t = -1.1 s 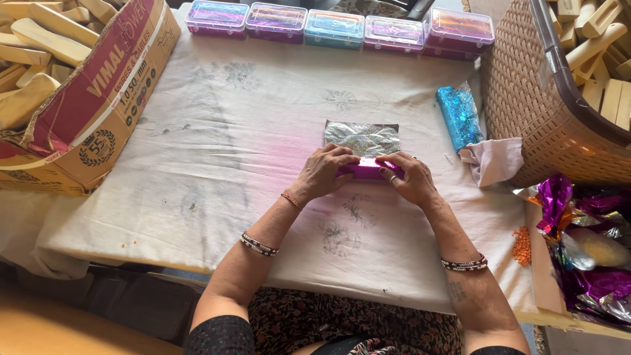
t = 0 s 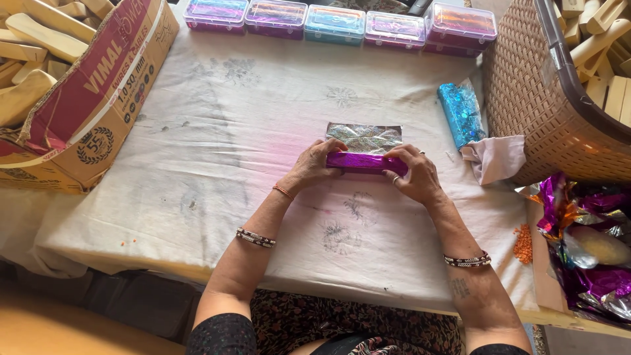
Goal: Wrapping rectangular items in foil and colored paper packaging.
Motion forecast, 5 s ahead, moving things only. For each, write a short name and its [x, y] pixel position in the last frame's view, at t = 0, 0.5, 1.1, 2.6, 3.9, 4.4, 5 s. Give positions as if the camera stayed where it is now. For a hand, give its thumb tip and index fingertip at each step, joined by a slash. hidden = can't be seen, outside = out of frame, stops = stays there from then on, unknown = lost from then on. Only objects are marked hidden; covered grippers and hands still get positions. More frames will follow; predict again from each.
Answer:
left hand: [339, 172]/[347, 151] [345, 162]/[344, 153] [350, 168]/[351, 156] [345, 163]/[342, 154] [345, 158]/[348, 146] [343, 165]/[351, 150] [349, 161]/[350, 151]

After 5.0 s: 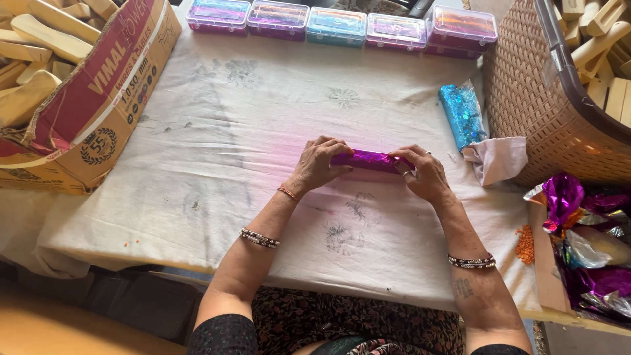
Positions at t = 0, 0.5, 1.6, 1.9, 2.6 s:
purple foil-wrapped block: [371, 160] [371, 156] [451, 112] [454, 119] [454, 119]
right hand: [395, 167]/[391, 153] [399, 168]/[390, 150] [451, 128]/[453, 120] [562, 70]/[560, 67] [592, 77]/[560, 48]

